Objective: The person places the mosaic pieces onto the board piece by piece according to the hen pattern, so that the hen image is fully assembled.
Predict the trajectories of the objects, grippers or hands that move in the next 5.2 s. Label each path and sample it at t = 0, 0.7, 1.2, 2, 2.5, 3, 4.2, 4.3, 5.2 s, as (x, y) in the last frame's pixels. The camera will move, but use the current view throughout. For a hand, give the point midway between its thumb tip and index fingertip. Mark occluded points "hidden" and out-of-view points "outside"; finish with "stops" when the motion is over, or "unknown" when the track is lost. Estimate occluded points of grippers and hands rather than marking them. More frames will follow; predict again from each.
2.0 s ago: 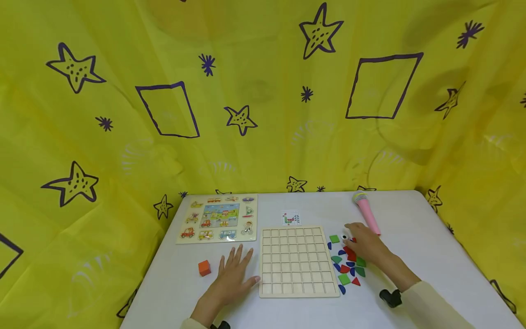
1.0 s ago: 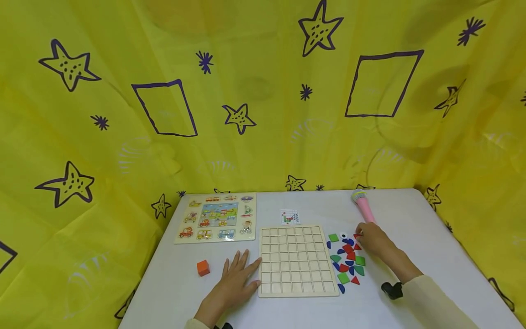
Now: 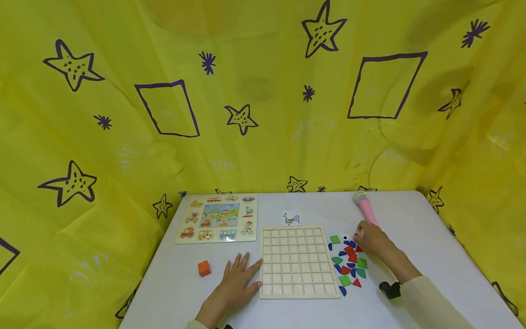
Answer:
red quarter-circle mosaic piece: (357, 235) (355, 235) (353, 233) (320, 230) (282, 238) (276, 241) stops
right hand: (360, 237) (361, 237) (358, 237) (323, 232) (285, 240) (280, 243) (283, 242) (290, 241) (365, 246)

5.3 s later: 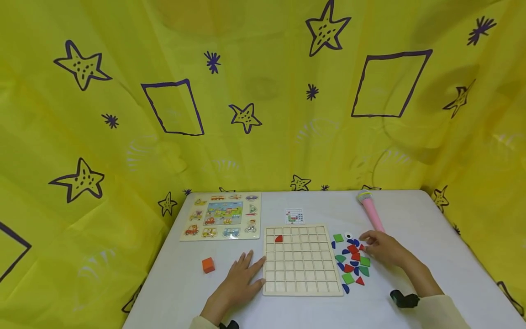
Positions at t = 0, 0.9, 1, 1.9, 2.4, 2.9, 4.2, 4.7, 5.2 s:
red triangle mosaic piece: (362, 248) (364, 245) (364, 245) (364, 246) (364, 245) (364, 243) (271, 243) stops
right hand: (367, 246) (370, 248) (371, 247) (370, 249) (369, 248) (368, 246) (276, 245) stops

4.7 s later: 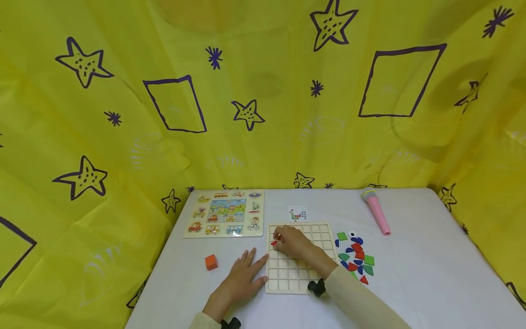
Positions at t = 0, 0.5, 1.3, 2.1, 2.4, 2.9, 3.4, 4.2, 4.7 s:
white eye mosaic piece: (353, 235) (353, 235) (353, 235) (353, 235) (353, 235) (350, 233) (347, 230) (329, 224) (293, 235)
right hand: (279, 245) (278, 246) (281, 245) (353, 230) (359, 237) (353, 236) (350, 233) (333, 227) (297, 239)

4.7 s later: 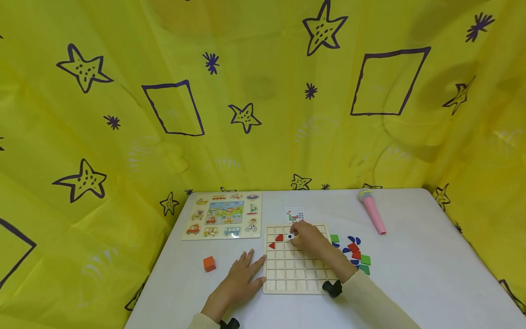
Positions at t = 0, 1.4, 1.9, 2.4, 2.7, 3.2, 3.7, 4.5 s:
white eye mosaic piece: (290, 236) (279, 244) stops
light green square mosaic piece: (334, 239) (334, 239) (334, 239) (334, 238) (334, 237) (334, 234) (333, 234) (326, 232)
right hand: (294, 239) (282, 246) (293, 242) (334, 233) (338, 237) (338, 235) (336, 235) (328, 233)

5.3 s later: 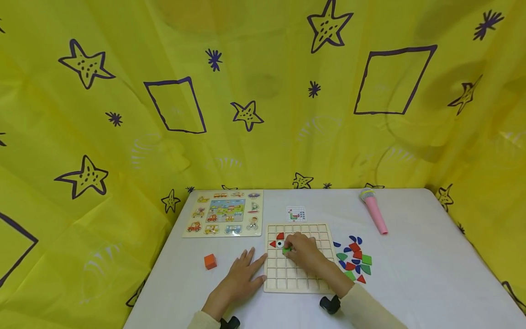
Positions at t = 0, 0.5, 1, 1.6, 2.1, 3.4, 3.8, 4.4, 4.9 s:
light green square mosaic piece: (367, 260) (367, 260) (367, 260) (367, 260) (367, 259) (367, 254) (367, 255) (365, 250) (346, 247)
right hand: (288, 254) (284, 256) (285, 257) (314, 251) (371, 261) (372, 255) (371, 256) (368, 252) (349, 250)

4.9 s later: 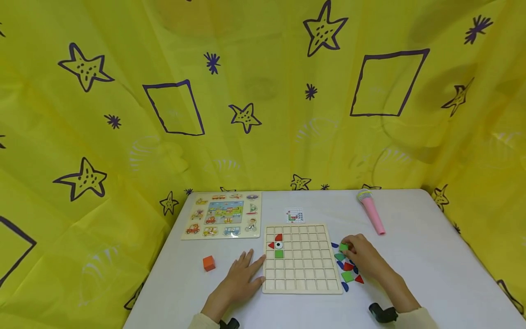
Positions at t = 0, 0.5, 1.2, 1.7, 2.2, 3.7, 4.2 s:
light green square mosaic piece: (344, 248) (319, 252) (286, 262) (280, 264) stops
right hand: (346, 251) (321, 253) (288, 265) (284, 268) (284, 268) (345, 259) (349, 257)

